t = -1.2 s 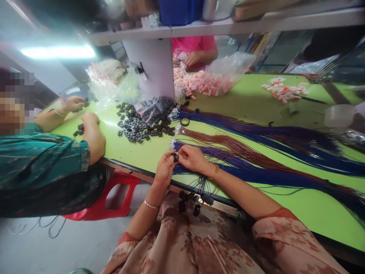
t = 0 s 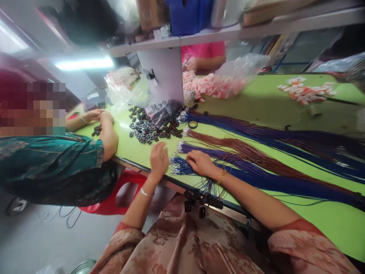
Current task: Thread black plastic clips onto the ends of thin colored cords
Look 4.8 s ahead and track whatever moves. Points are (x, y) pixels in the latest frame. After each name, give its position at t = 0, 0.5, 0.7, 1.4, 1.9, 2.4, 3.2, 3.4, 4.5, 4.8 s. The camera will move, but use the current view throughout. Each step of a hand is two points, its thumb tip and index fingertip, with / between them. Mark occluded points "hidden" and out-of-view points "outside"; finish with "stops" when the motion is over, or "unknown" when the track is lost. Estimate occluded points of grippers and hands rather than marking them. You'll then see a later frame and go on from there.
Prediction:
black plastic clip: hidden hidden (152, 145) (160, 154) (174, 159) (177, 161) (177, 161) (177, 160) (181, 159) (183, 160)
left hand: (168, 153)/(169, 147) (153, 146)/(154, 144) (154, 149)/(154, 145) (160, 155)/(158, 149) (174, 159)/(174, 154) (178, 162)/(176, 155) (178, 161)/(177, 156) (178, 160)/(176, 155) (181, 159)/(180, 154) (184, 161)/(181, 155)
right hand: (188, 160)/(189, 162) (193, 161)/(190, 161) (188, 161)/(189, 162) (187, 153)/(189, 155) (182, 161)/(185, 162) (181, 164)/(185, 167) (194, 147)/(194, 149) (193, 146)/(194, 149) (186, 161)/(190, 163) (187, 162)/(189, 164)

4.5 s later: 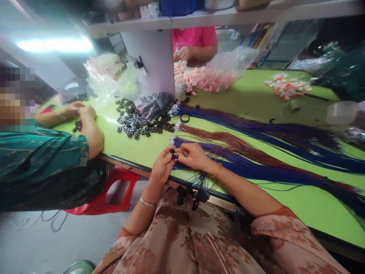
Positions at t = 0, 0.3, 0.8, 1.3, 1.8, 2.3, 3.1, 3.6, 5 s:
left hand: (173, 154)/(173, 149) (176, 156)/(174, 150) (179, 155)/(177, 150) (179, 155)/(177, 150) (179, 155)/(177, 150) (176, 152)/(175, 147) (179, 155)/(177, 149) (181, 158)/(178, 152) (154, 142)/(152, 136)
right hand: (179, 156)/(183, 157) (179, 157)/(181, 159) (188, 138)/(188, 141) (191, 133)/(191, 135) (183, 129)/(183, 131) (183, 145)/(186, 148) (182, 153)/(186, 157) (184, 151)/(186, 155) (180, 147)/(180, 149)

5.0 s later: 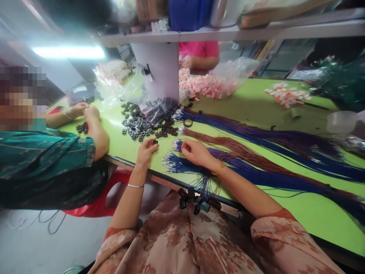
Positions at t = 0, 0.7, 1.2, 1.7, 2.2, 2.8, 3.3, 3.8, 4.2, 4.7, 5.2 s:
black plastic clip: (155, 142) (172, 154) (174, 155) (174, 156) (174, 157) (174, 154) (175, 153) (177, 154) (179, 155) stops
left hand: (158, 145)/(156, 139) (172, 153)/(172, 148) (175, 155)/(172, 151) (176, 157)/(172, 154) (175, 156)/(172, 153) (175, 154)/(173, 152) (175, 153)/(173, 150) (178, 154)/(174, 151) (181, 154)/(176, 152) stops
right hand: (184, 151)/(184, 153) (178, 157)/(181, 158) (178, 158)/(180, 160) (185, 150)/(184, 153) (191, 143)/(191, 144) (179, 147)/(179, 148) (181, 155)/(184, 157) (181, 156)/(182, 157) (184, 158)/(183, 159) (197, 140)/(198, 142) (190, 134)/(190, 136)

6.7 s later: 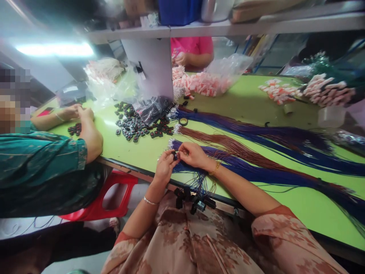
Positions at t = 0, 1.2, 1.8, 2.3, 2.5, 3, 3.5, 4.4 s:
black plastic clip: hidden hidden hidden (142, 145) (154, 149) (162, 157) (166, 158) (169, 159)
left hand: (174, 154)/(173, 152) (216, 202)/(223, 200) (135, 139)/(135, 138) (145, 145)/(143, 141) (155, 151)/(152, 145) (162, 158)/(160, 152) (166, 158)/(165, 152) (172, 160)/(168, 156)
right hand: (180, 154)/(181, 155) (181, 157)/(182, 158) (180, 157)/(181, 159) (183, 154)/(183, 156) (180, 154)/(179, 155) (173, 151)/(173, 153) (174, 159)/(176, 160) (174, 161)/(176, 163)

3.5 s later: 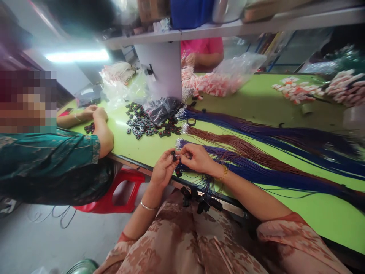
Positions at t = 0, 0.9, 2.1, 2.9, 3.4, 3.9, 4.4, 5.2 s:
black plastic clip: (174, 156) (177, 157) (178, 155) (180, 152) (182, 154) stops
left hand: (174, 156)/(173, 150) (179, 158)/(176, 154) (180, 156)/(177, 152) (180, 153)/(179, 149) (186, 155)/(181, 151) (186, 154)/(183, 151) (184, 155)/(182, 151) (183, 154)/(181, 150)
right hand: (182, 157)/(183, 158) (182, 159)/(183, 162) (191, 141)/(191, 142) (187, 154)/(191, 156) (187, 156)/(188, 158) (196, 138)/(197, 140) (190, 137)/(189, 138) (187, 153)/(191, 156)

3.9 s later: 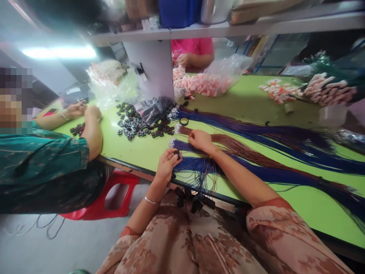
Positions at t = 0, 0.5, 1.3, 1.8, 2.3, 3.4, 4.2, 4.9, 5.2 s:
bunch of cords with black clips: (195, 200) (195, 200) (195, 200) (195, 200) (196, 200) (205, 213) stops
left hand: (179, 154)/(176, 151) (177, 155)/(175, 151) (176, 155)/(174, 151) (180, 157)/(176, 152) (179, 175)/(183, 168) (194, 179)/(194, 170) unknown
right hand: (189, 138)/(190, 140) (183, 137)/(182, 138) (180, 153)/(184, 157) (182, 156)/(183, 159) (181, 162)/(181, 157) (180, 159)/(180, 153) (186, 155)/(186, 156) (181, 154)/(181, 154) (185, 151)/(187, 153)

